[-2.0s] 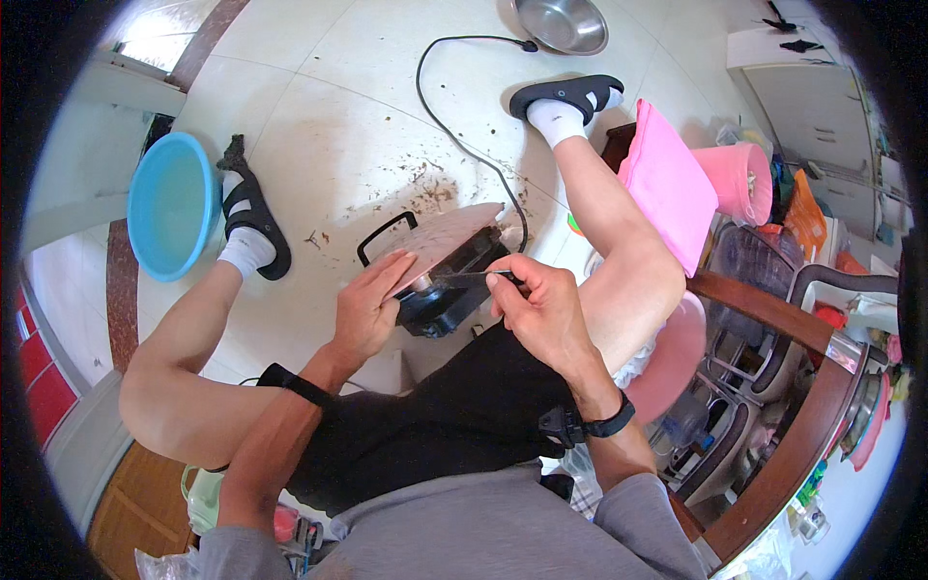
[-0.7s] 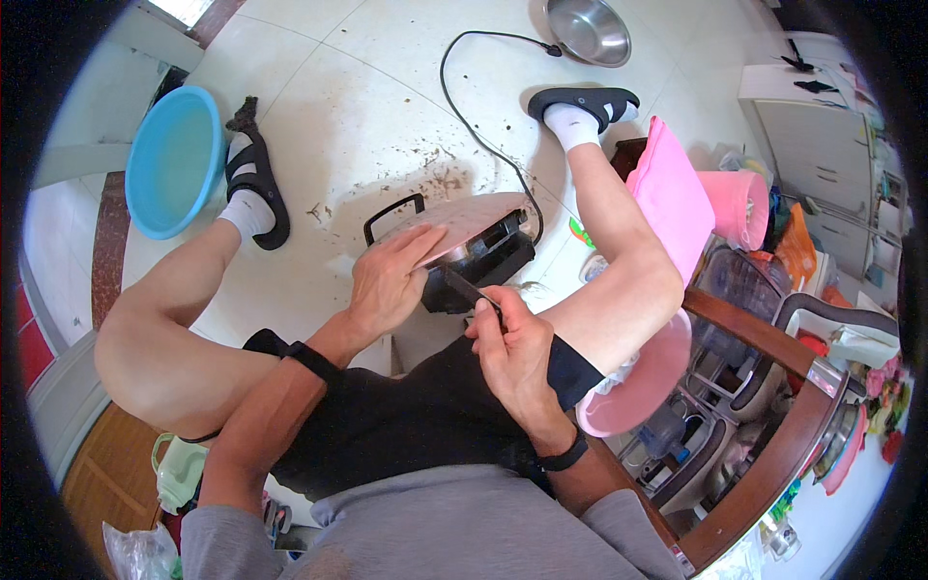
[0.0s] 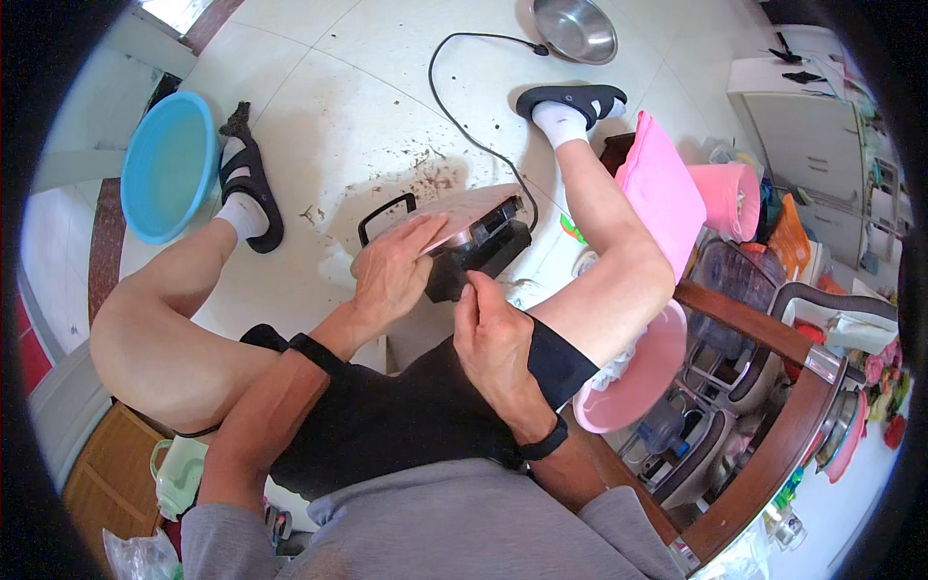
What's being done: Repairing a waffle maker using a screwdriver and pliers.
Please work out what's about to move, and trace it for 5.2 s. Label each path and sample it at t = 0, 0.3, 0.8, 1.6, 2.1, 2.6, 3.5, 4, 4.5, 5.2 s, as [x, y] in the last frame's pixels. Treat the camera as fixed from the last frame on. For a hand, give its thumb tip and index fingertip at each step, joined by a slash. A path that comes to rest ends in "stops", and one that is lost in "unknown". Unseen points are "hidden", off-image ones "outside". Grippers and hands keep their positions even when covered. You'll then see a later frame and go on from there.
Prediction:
black and rose-gold waffle maker: [451, 244] [456, 243] [453, 244] [464, 228] [465, 224] stops
small black-handled knife: [463, 277] [469, 274] [490, 281] [449, 262] [452, 250] [441, 255] [458, 243] [459, 240] [483, 230] [464, 237]
left hand: [419, 257]/[440, 218] [417, 257]/[441, 214] [420, 255]/[442, 216] [422, 244]/[436, 203] [420, 238]/[432, 199] [419, 232]/[430, 197] [424, 234]/[431, 195] [427, 236]/[432, 197] [435, 238]/[440, 199] [428, 236]/[433, 196]
right hand: [465, 290]/[473, 273] [471, 289]/[481, 269] [492, 294]/[499, 275] [452, 273]/[460, 261] [455, 261]/[463, 249] [444, 266]/[451, 256] [461, 256]/[467, 241] [461, 254]/[469, 237] [481, 244]/[489, 229] [468, 250]/[473, 235]

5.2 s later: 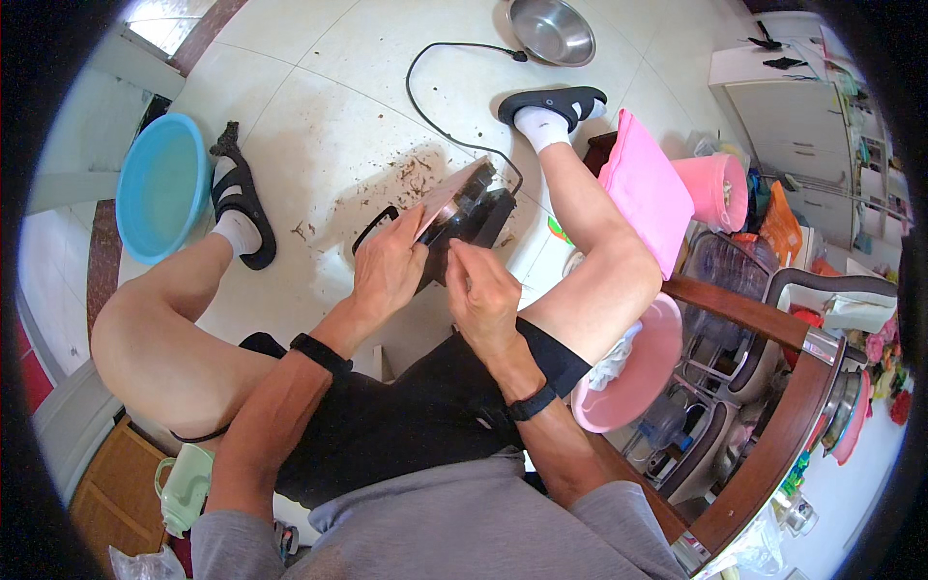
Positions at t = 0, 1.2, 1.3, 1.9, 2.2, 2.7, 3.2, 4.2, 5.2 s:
black and rose-gold waffle maker: [451, 225] [450, 229] [450, 229] [451, 232] [451, 233] [446, 231] [442, 236] [429, 234] [426, 238]
small black-handled knife: [448, 244] [468, 240] [469, 239] [491, 235] [469, 231] [463, 235] [496, 234] [498, 201] [488, 198]
left hand: [415, 245]/[418, 206] [416, 248]/[421, 209] [416, 247]/[421, 209] [412, 249]/[419, 209] [411, 249]/[419, 211] [404, 247]/[412, 210] [385, 251]/[402, 212] [364, 262]/[386, 221] [357, 262]/[382, 223]
right hand: [453, 256]/[457, 241] [466, 247]/[469, 234] [467, 245]/[470, 233] [485, 235]/[486, 225] [476, 239]/[475, 226] [471, 245]/[472, 232] [496, 238]/[493, 228] [496, 202]/[495, 195] [491, 206]/[490, 196]

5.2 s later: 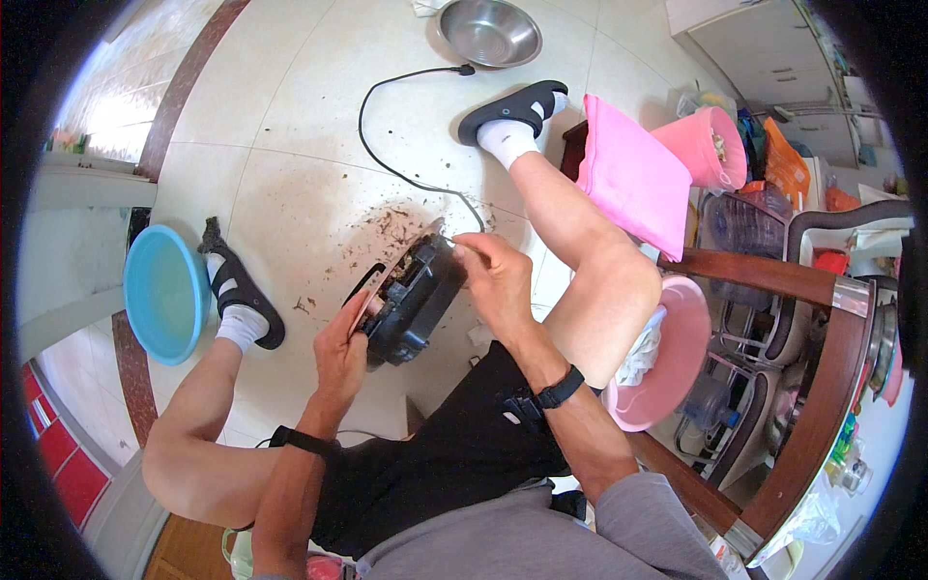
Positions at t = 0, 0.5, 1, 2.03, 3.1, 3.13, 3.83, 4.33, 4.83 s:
black and rose-gold waffle maker: [410, 296] [412, 296] [413, 295] [403, 297] [372, 300] [371, 300] [379, 308] [385, 310] [389, 311]
small black-handled knife: [457, 244] [468, 247] [466, 241] [456, 224] [434, 232] [434, 231] [420, 253] [455, 259] [450, 260]
left hand: [351, 335]/[364, 293] [351, 337]/[364, 294] [357, 337]/[367, 296] [336, 341]/[349, 298] [308, 341]/[319, 311] [308, 342]/[319, 312] [318, 347]/[329, 312] [325, 345]/[337, 308] [327, 345]/[341, 308]
right hand: [462, 252]/[458, 241] [468, 249]/[463, 240] [465, 243]/[470, 232] [449, 221]/[449, 223] [419, 237]/[419, 240] [418, 237]/[419, 241] [410, 249]/[412, 249] [449, 254]/[450, 252] [439, 254]/[440, 252]

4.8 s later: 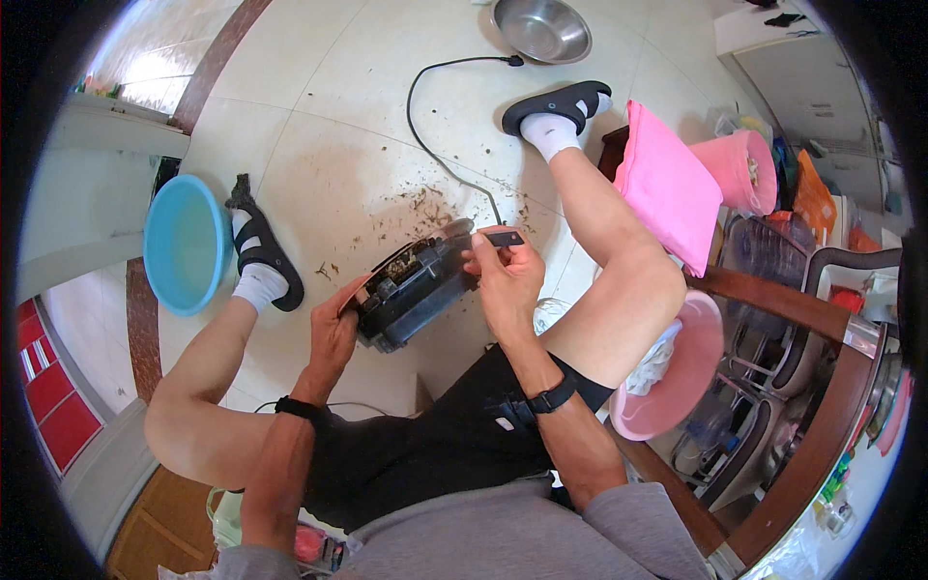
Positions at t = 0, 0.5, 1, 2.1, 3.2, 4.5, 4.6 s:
small black-handled knife: [484, 241] [473, 248] [441, 255] [457, 253] [462, 249] [464, 250] [476, 251]
right hand: [474, 234]/[475, 232] [469, 250]/[471, 241] [453, 270]/[450, 253] [468, 259]/[467, 246] [468, 258]/[468, 244] [464, 257]/[465, 244] [472, 257]/[477, 242]

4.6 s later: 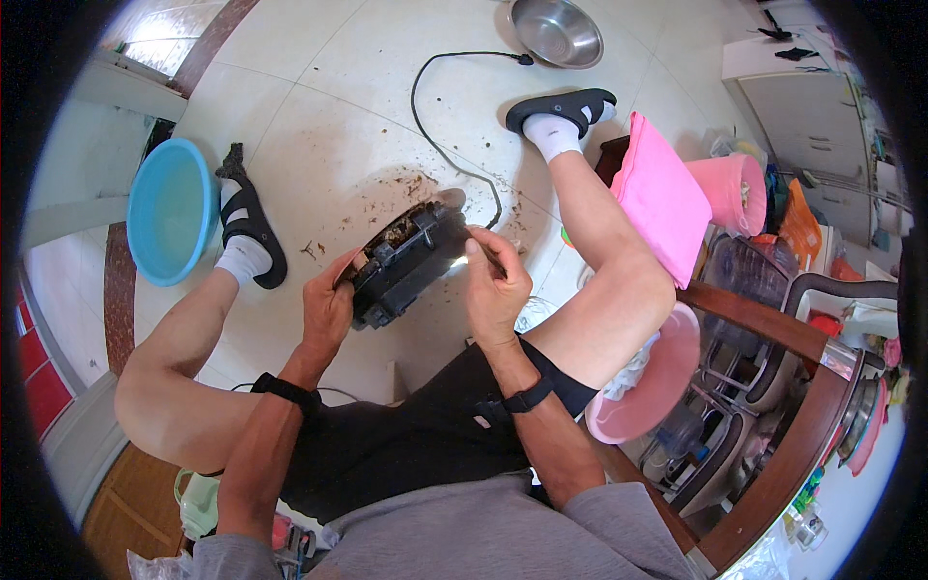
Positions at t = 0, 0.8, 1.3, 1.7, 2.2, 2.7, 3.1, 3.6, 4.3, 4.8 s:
black and rose-gold waffle maker: [409, 261] [401, 251] [415, 262] [415, 262] [417, 261] [422, 260] [421, 259] [427, 258] [430, 255] [433, 262]
small black-handled knife: [471, 241] [472, 234] [453, 226] [457, 235] [449, 246] [444, 260] [427, 256] [437, 261] [436, 261] [460, 250]
left hand: [340, 288]/[357, 251] [338, 281]/[351, 244] [359, 286]/[375, 252] [360, 284]/[376, 250] [364, 280]/[380, 246] [365, 281]/[381, 245] [368, 276]/[383, 243] [372, 276]/[389, 241] [379, 272]/[392, 241] [384, 273]/[396, 241]
right hand: [467, 246]/[473, 232] [471, 238]/[474, 232] [458, 231]/[460, 220] [461, 241]/[462, 232] [444, 252]/[444, 242] [438, 258]/[435, 252] [430, 254]/[433, 245] [435, 266]/[438, 255] [427, 263]/[435, 252] [445, 249]/[458, 232]

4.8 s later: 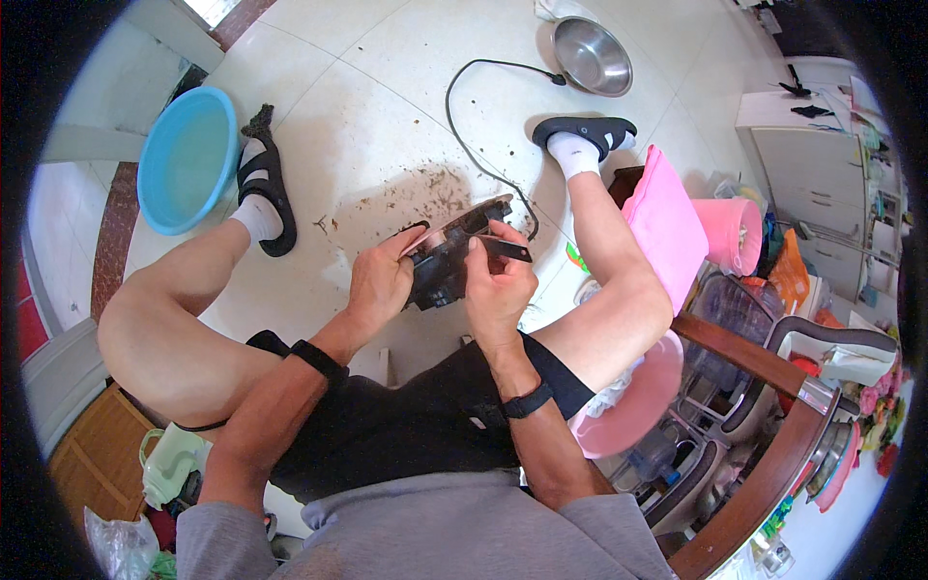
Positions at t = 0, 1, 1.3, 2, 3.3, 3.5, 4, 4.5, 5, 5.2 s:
small black-handled knife: [486, 244] [484, 241] [467, 254] [470, 238] [479, 256] [468, 252] [488, 260] [477, 252] [483, 260] [499, 246]
right hand: [472, 240]/[485, 227] [472, 238]/[479, 235] [455, 250]/[463, 246] [461, 236]/[468, 232] [462, 247]/[471, 244] [455, 245]/[463, 242] [469, 249]/[477, 246] [467, 243]/[474, 241] [468, 250]/[474, 248] [481, 240]/[487, 238]

